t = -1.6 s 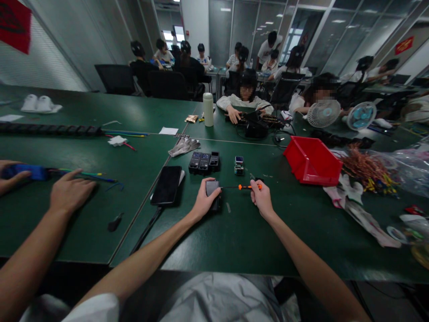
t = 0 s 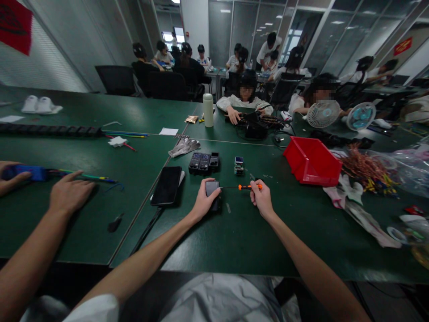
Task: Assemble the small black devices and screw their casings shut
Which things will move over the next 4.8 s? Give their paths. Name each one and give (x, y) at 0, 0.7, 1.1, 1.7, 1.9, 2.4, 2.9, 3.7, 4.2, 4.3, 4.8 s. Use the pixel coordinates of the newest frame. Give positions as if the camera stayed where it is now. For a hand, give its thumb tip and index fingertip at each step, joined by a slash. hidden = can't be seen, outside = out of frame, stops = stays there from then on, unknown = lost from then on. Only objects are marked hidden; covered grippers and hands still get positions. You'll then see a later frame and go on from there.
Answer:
right hand: (253, 183)/(253, 189) (253, 182)/(252, 187) (253, 183)/(252, 188) (252, 184)/(252, 185) (250, 185)/(251, 184) (256, 182)/(251, 186) (253, 184)/(252, 180) (248, 187)/(244, 190) (246, 194)/(244, 191) (245, 193)/(243, 189) (243, 196)/(244, 192)

